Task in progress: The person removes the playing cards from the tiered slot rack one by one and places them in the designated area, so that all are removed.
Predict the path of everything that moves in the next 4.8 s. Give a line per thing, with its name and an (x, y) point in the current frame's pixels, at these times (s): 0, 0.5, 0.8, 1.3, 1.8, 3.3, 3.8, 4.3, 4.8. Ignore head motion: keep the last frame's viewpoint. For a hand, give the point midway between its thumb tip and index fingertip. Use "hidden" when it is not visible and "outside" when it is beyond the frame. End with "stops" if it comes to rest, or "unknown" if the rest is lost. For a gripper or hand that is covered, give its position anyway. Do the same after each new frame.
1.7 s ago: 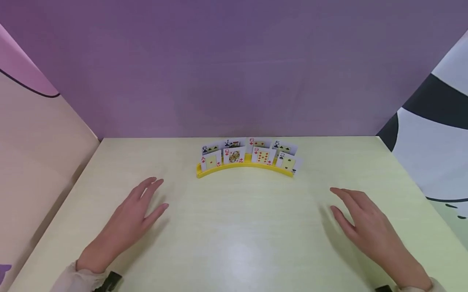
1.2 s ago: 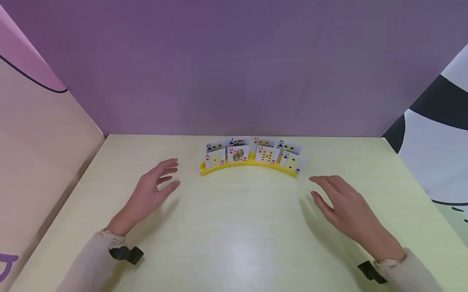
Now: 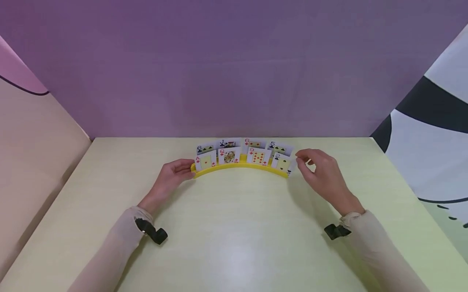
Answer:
two of spades playing card: (283, 164) (282, 164) (283, 164) (283, 164) (284, 164) (308, 154) (308, 157) (305, 168) (304, 172)
right hand: (304, 158) (297, 161) (298, 162) (299, 165) (300, 165) (324, 149) (323, 153) (319, 162) (318, 169)

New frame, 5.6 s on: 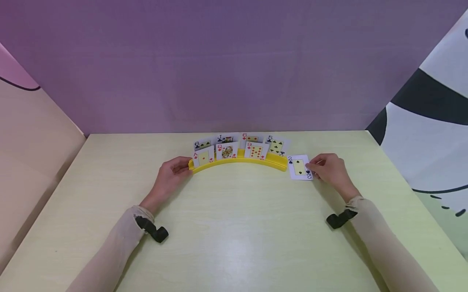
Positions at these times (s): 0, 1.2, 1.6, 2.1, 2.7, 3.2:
right hand: (314, 165) (316, 163) (308, 160) (288, 155) (276, 150) (275, 152)

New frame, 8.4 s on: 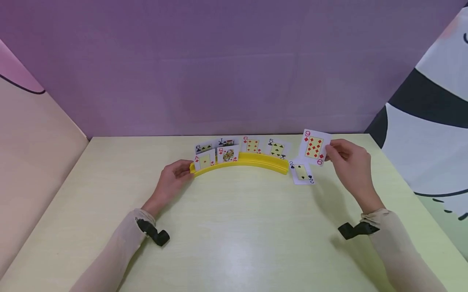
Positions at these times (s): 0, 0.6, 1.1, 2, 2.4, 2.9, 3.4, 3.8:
ten of diamonds playing card: (314, 148) (331, 152) (331, 164) (328, 172) stops
right hand: (330, 145) (347, 147) (346, 158) (340, 168) (342, 168) (343, 169) (342, 169) (339, 162)

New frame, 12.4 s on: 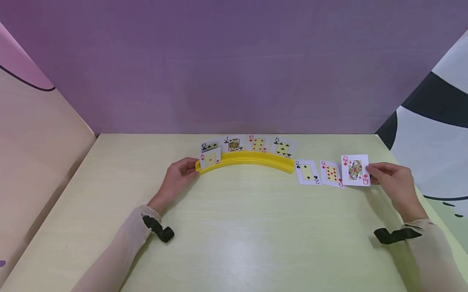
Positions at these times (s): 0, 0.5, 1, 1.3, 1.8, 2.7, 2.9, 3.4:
queen of diamonds playing card: (355, 170) (360, 176) (361, 179) (363, 178) (361, 179) (360, 179) (360, 179) hidden
right hand: (370, 165) (375, 173) (375, 177) (378, 177) (379, 177) (359, 165) (350, 164) (335, 162)

